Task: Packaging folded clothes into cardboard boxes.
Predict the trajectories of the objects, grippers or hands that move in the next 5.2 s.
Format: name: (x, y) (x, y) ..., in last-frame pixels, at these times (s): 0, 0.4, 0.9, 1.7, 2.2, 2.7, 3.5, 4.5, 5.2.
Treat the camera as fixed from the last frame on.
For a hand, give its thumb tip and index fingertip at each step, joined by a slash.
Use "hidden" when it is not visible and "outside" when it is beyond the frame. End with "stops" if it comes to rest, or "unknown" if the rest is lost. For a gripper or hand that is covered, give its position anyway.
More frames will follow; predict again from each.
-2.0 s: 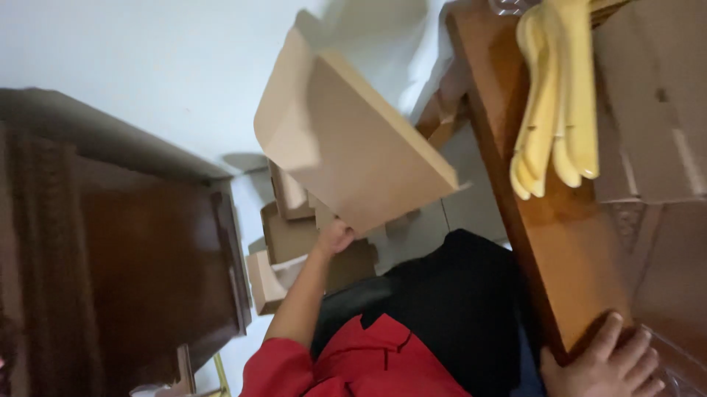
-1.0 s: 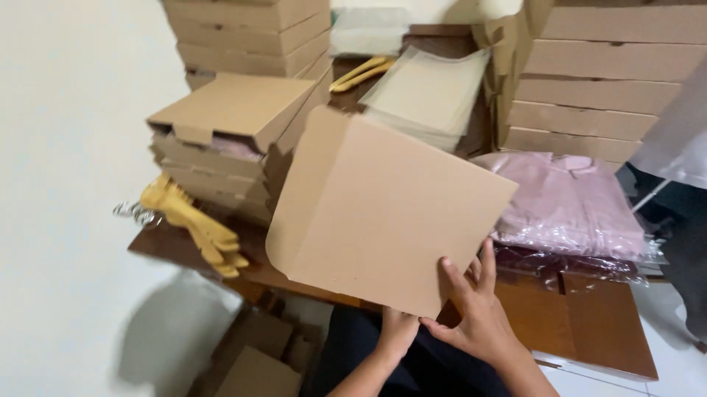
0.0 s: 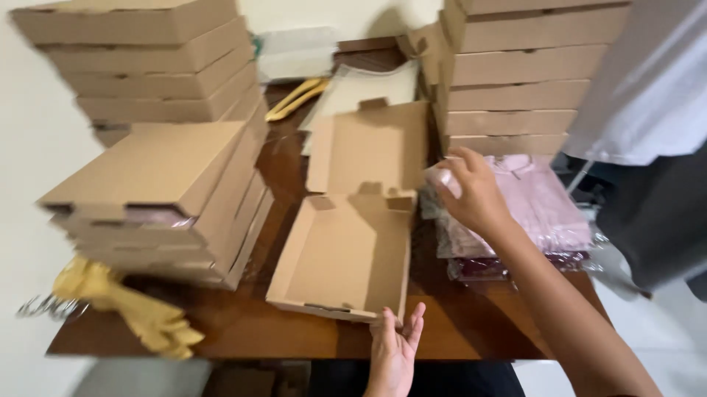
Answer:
brown cardboard mailer box: (351, 232) (349, 231) (349, 231) (349, 231) (349, 231) (349, 231) (356, 246) (376, 238) (383, 286)
pink folded garment in plastic bag: (519, 210) (490, 205) (487, 222) (351, 258) (404, 272) (377, 272) (369, 283) (386, 280) (386, 280)
left hand: (386, 314)/(392, 305) (455, 373)/(468, 342) (422, 332)/(428, 309) (289, 230)/(290, 213) (332, 292)/(314, 257) (347, 331)/(326, 260) (321, 223)/(325, 220) (313, 205)/(312, 197) (359, 378)/(328, 286)
right hand: (443, 183)/(449, 163) (529, 160)/(532, 182) (521, 184)/(537, 164) (395, 213)/(392, 215) (417, 229)/(446, 202) (384, 283)/(396, 232) (377, 322)/(370, 254) (426, 197)/(428, 182) (492, 326)/(472, 266)

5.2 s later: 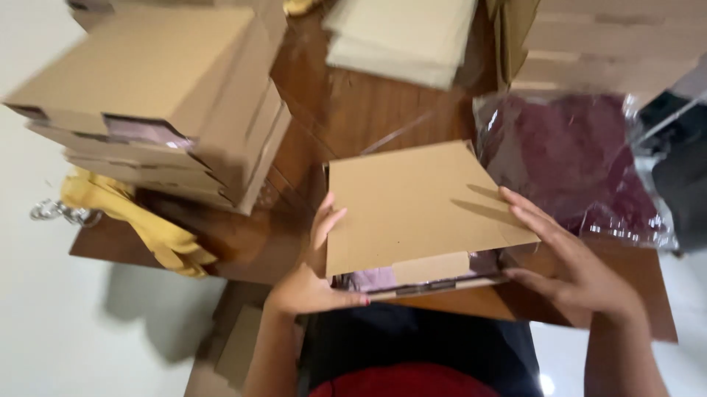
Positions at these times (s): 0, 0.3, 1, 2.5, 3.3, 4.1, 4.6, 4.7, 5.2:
brown cardboard mailer box: (418, 218) (421, 218) (414, 204) (415, 199) (424, 188) (404, 184) outside outside outside
left hand: (364, 302)/(339, 208) (367, 270)/(352, 210) (360, 275)/(364, 247) (368, 264)/(374, 243) (370, 163)/(359, 133) (322, 229)/(308, 149) (95, 124)/(101, 124) (92, 125)/(98, 100) (103, 135)/(103, 114)
right hand: (515, 267)/(509, 201) (509, 279)/(498, 217) (485, 285)/(484, 230) (441, 278)/(464, 244) (465, 151)/(491, 124) (482, 212)/(501, 155) (309, 45)/outside (291, 57)/outside (259, 24)/outside

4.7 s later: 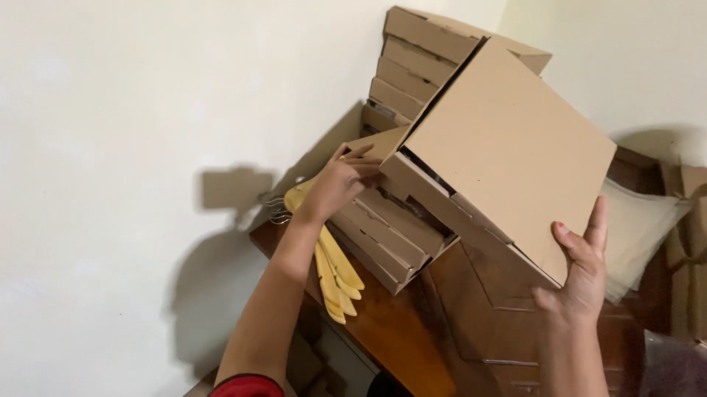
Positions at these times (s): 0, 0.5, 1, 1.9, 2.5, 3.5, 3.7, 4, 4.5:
brown cardboard mailer box: (503, 160) (488, 152) (479, 160) (419, 170) (442, 153) stops
brown cardboard mailer box: hidden hidden hidden hidden hidden outside (250, 390) (239, 385) (295, 316)
left hand: (367, 183)/(386, 173) (374, 193)/(387, 184) (376, 198)/(387, 190) (365, 223)/(366, 213) (379, 197)/(375, 168) outside outside outside outside
right hand: (560, 230)/(603, 197) (544, 199)/(586, 170) (532, 197)/(568, 173) (479, 197)/(487, 162) (500, 189)/(500, 172) unknown

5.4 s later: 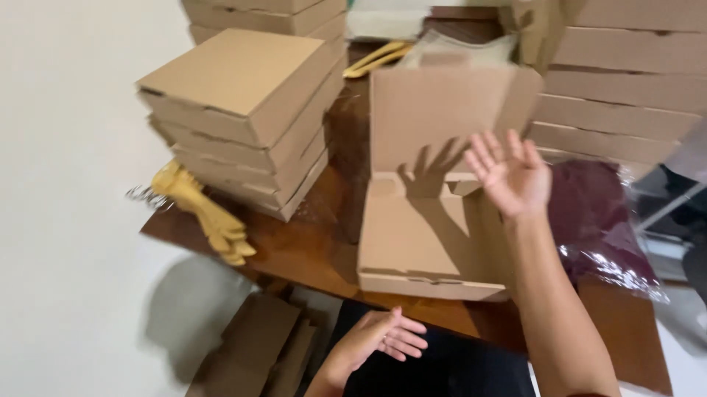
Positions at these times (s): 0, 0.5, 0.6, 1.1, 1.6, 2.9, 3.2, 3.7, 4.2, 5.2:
brown cardboard mailer box: (440, 193) (418, 215) (416, 221) (391, 211) (395, 207) (398, 200) (404, 208) (418, 222) (421, 213) (418, 214)
maroon folded garment in plastic bag: (591, 221) (556, 221) (549, 227) (519, 224) (538, 163) (397, 226) (401, 233) (413, 259) stops
left hand: (395, 307)/(419, 330) (331, 290)/(336, 282) (334, 297)/(337, 291) (355, 293)/(360, 290) (352, 251)/(341, 227) (355, 284)/(355, 237) (344, 192)/(323, 178) (353, 190)/(359, 176) (370, 184)/(361, 170) (359, 193)/(361, 180)
right hand: (524, 139)/(507, 131) (620, 184)/(628, 192) (597, 197)/(605, 207) (562, 180)/(570, 169) (619, 126)/(648, 135) (411, 281)/(415, 224) (403, 198)/(397, 174) (480, 170)/(486, 162) (455, 172)/(471, 153) (466, 187)/(476, 188)

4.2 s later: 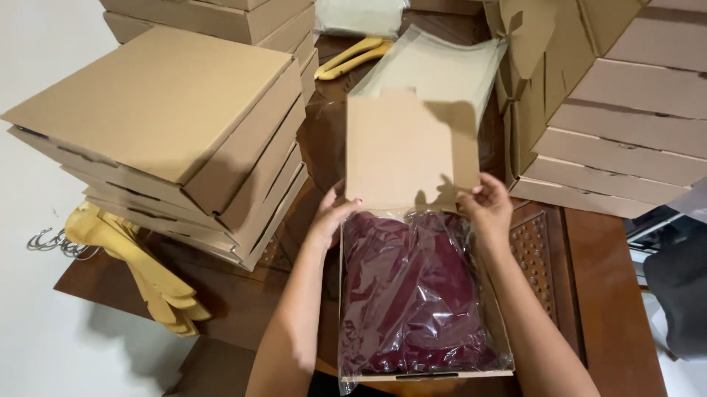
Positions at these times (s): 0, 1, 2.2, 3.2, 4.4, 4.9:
brown cardboard mailer box: (418, 243) (417, 248) (433, 275) (427, 286) (440, 283) (430, 281)
left hand: (358, 202)/(347, 181) (345, 215)/(347, 198) (371, 227)/(363, 212) (359, 221)/(356, 211) (356, 252)/(378, 218) (371, 339)/(361, 272)
right hand: (461, 196)/(481, 174) (479, 222)/(490, 223) (493, 267)/(515, 243) (498, 266)/(496, 253) (540, 306)/(525, 279) (485, 384)/(481, 336)

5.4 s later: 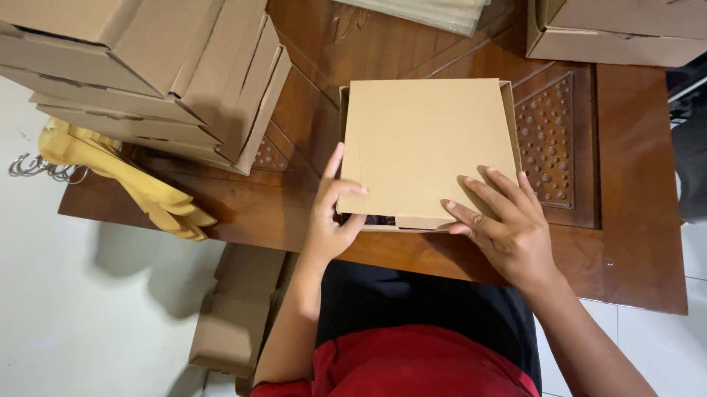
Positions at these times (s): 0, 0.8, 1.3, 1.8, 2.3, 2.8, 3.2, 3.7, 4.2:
brown cardboard mailer box: (428, 152) (432, 146) (422, 151) (418, 158) (421, 148) (419, 153) (427, 131) outside outside
left hand: (361, 209)/(362, 193) (378, 217)/(380, 202) (364, 166)/(326, 118) (368, 134)/(349, 91) (374, 124)/(360, 98) (372, 182)/(345, 142) (361, 182)/(339, 101) outside outside
right hand: (452, 231)/(449, 201) (464, 231)/(455, 201) (393, 205)/(377, 167) (472, 115)/(498, 88) (465, 144)/(484, 107) (480, 197)/(493, 158) (487, 198)/(497, 154) (114, 0)/outside (139, 78)/outside

